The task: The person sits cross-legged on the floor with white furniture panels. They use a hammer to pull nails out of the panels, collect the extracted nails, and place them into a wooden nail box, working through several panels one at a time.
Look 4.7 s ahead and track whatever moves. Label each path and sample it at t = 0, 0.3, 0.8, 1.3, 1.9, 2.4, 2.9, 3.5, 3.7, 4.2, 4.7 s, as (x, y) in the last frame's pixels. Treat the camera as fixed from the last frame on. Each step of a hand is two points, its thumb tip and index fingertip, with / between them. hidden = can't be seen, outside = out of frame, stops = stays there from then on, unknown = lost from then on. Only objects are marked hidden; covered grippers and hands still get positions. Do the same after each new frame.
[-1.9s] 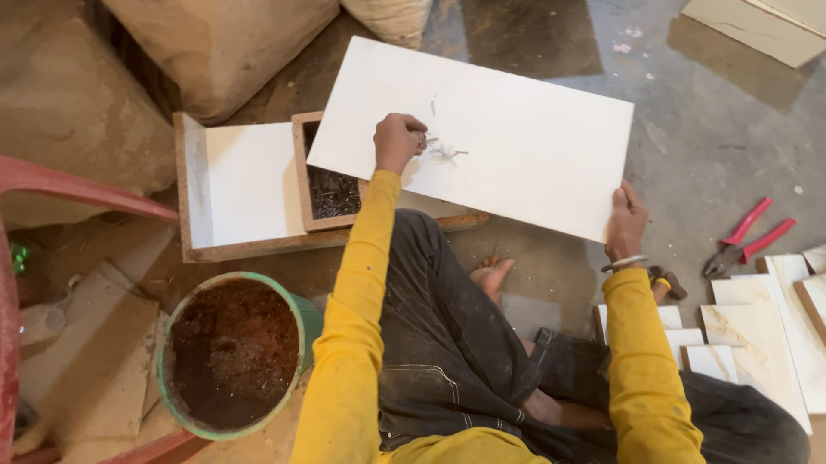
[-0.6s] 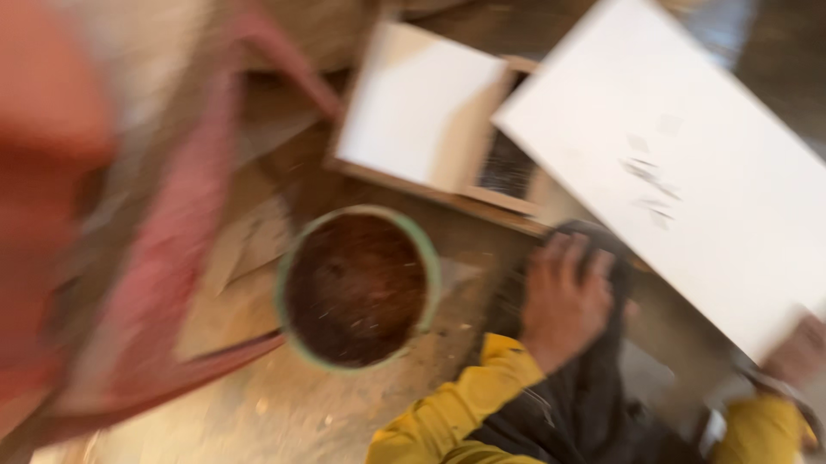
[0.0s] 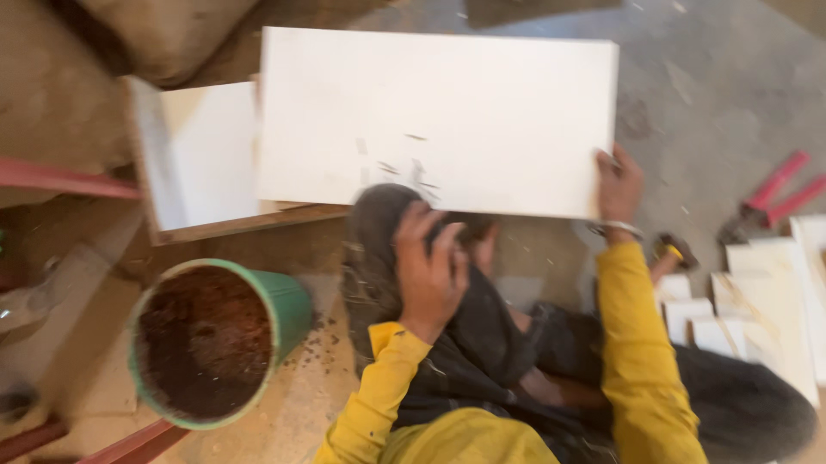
large white panel: (436, 122) (437, 128) (419, 127) (417, 129) (413, 125) (414, 121) (427, 137) (432, 135) (433, 136) (433, 129) (431, 137)
narrow marble-patterned board: (765, 330) (765, 330) (765, 330) (765, 330) (741, 218) (587, 197) (548, 280) (553, 272) (555, 269) (560, 262) (593, 193)
left hand: (451, 246)/(451, 226) (526, 225)/(517, 217) (492, 175)/(498, 170) (491, 169)/(499, 160) (488, 185)/(488, 176) (485, 194)/(481, 182) (493, 217)/(489, 205) (502, 209)/(500, 198) stops
right hand: (598, 145)/(606, 134) (594, 143)/(598, 133) (607, 204)/(612, 190) (668, 333)/(729, 321) (758, 148)/outside (560, 220)/(612, 184) (539, 286)/(582, 258) (547, 248)/(601, 214) (545, 242)/(605, 211) (556, 263)/(580, 245) (554, 260)/(582, 244)

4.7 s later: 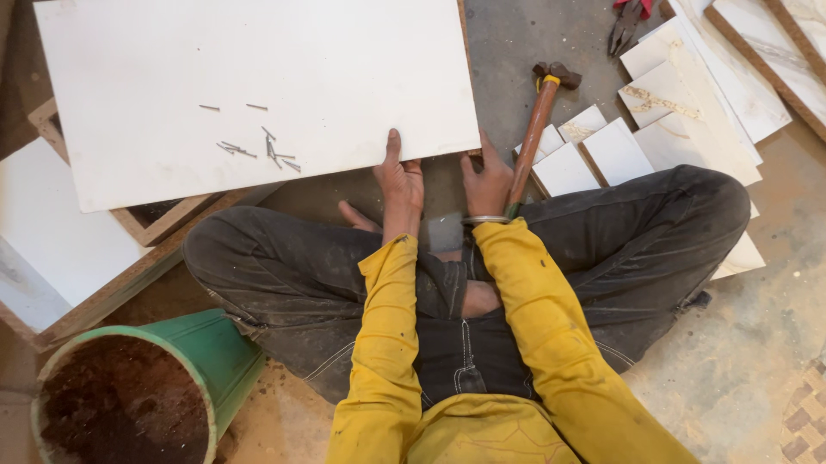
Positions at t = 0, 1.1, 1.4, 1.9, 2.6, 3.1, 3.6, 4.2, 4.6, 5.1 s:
thin metal nail: (257, 107) (257, 107) (257, 107) (257, 107) (272, 105) (284, 104) (477, 122) (479, 121) (477, 125) (472, 122)
left hand: (393, 130)/(385, 119) (397, 135)/(387, 124) (399, 133)/(388, 123) (402, 129)/(397, 122) (263, 106)/(263, 99) (303, 105)/(300, 99) (468, 132)/(468, 124) (473, 136)/(475, 125) stops
right hand: (463, 151)/(480, 121) (477, 159)/(487, 138) (481, 156)/(485, 142) (485, 154)/(488, 143) (486, 151)/(489, 141) (480, 155)/(486, 144) (480, 157)/(485, 148) (480, 160)/(486, 150) (472, 163)/(486, 152) (483, 158)/(489, 151)

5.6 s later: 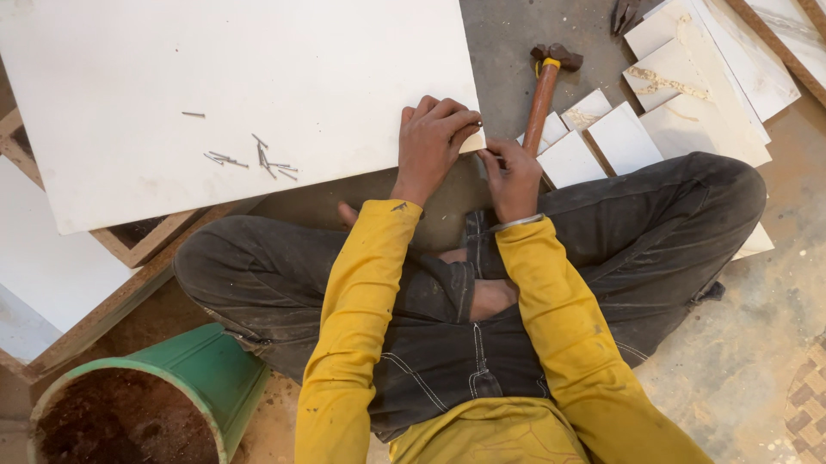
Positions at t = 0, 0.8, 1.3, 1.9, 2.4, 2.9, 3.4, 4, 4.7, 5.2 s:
wooden-handled hammer: (538, 111) (538, 111) (538, 111) (538, 111) (535, 120) (565, 139) (536, 186) (536, 186) (527, 181) (521, 188)
left hand: (477, 128)/(477, 117) (478, 126)/(476, 117) (479, 128)/(477, 119) (477, 128)/(477, 117) (476, 128)/(476, 120) (476, 126)/(475, 120) (476, 129)/(477, 121) (476, 126)/(477, 117) (477, 126)/(476, 119) (441, 129)/(450, 82)
right hand: (481, 152)/(487, 141) (479, 154)/(489, 143) (487, 152)/(491, 142) (485, 152)/(491, 146) (505, 179)/(535, 152) (546, 189)/(540, 205) (539, 236)/(542, 239) (544, 241)/(550, 239) (538, 224)/(549, 220) (536, 227)/(551, 223)

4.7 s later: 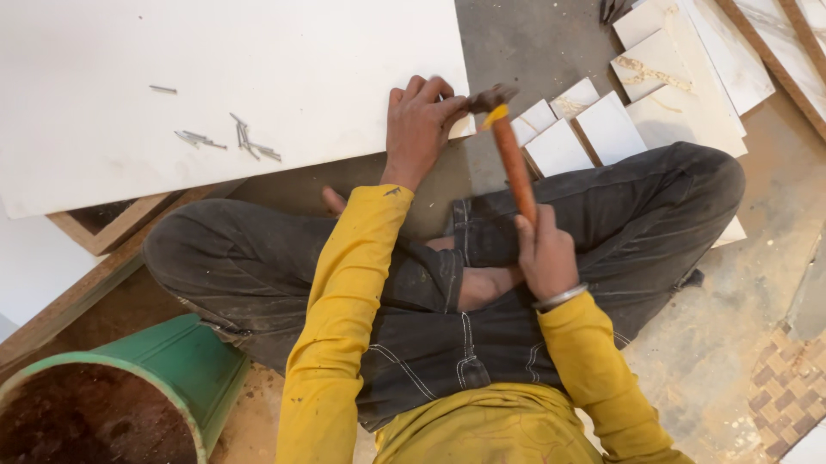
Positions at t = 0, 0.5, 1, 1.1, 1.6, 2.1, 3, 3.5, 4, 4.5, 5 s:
wooden-handled hammer: (515, 168) (509, 174) (517, 176) (509, 163) (534, 164) (526, 172) (529, 164) (534, 139) (538, 118) (513, 164) (512, 169)
left hand: (466, 112)/(465, 104) (429, 114)/(439, 64) (429, 117)/(440, 71) (429, 116)/(440, 70) (475, 140)/(456, 63) (473, 140)/(444, 53) (480, 133)/(456, 43) unknown
right hand: (525, 211)/(536, 207) (523, 214)/(537, 210) (523, 215)/(533, 212) (517, 217)/(527, 215) (541, 201)/(549, 198) (554, 203)/(554, 207) (532, 197)/(519, 204) (507, 136)/(515, 134) (541, 124)/(563, 96) (515, 138)/(525, 122) (512, 144)/(526, 123)

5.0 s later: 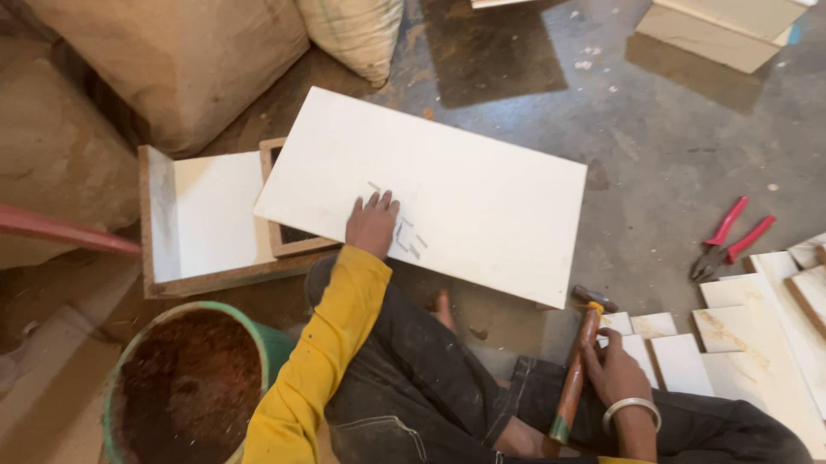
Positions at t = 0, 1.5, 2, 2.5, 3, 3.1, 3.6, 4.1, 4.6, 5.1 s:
wooden-handled hammer: (577, 366) hidden hidden (562, 373) stops
thin metal nail: hidden hidden (568, 155) (567, 166) (568, 163) (569, 162) (572, 181) (567, 186) stops
left hand: (383, 215)/(392, 196) (584, 141)/(571, 142) (576, 152)/(572, 143) (572, 163)/(568, 156) (571, 164)/(567, 157) (570, 166)/(566, 158) (570, 182)/(569, 177) (564, 188)/(564, 182) stops
right hand: (585, 345)/(602, 334) (551, 202)/(567, 179) (550, 207)/(569, 186) (558, 218)/(568, 203) (563, 204)/(572, 187) (565, 199)/(575, 181) (561, 203)/(572, 190) (556, 209)/(570, 193) (555, 210)/(567, 197) (558, 226)/(570, 210)

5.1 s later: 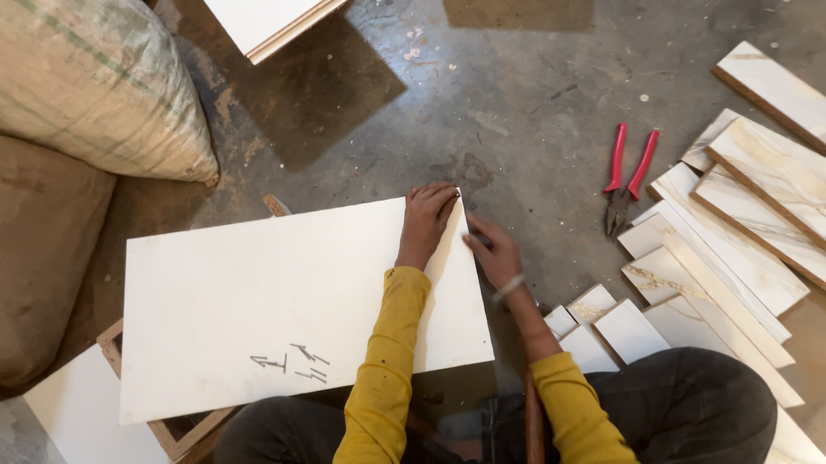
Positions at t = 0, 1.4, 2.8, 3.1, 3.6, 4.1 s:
wooden-handled hammer: (533, 402) (494, 271) (501, 243) (498, 239) (496, 240) (518, 274)
right hand: (465, 236)/(470, 212) (491, 265)/(491, 261) (500, 238)/(506, 234) (500, 239)/(506, 234) (494, 242)/(504, 236) (519, 272)/(526, 264)

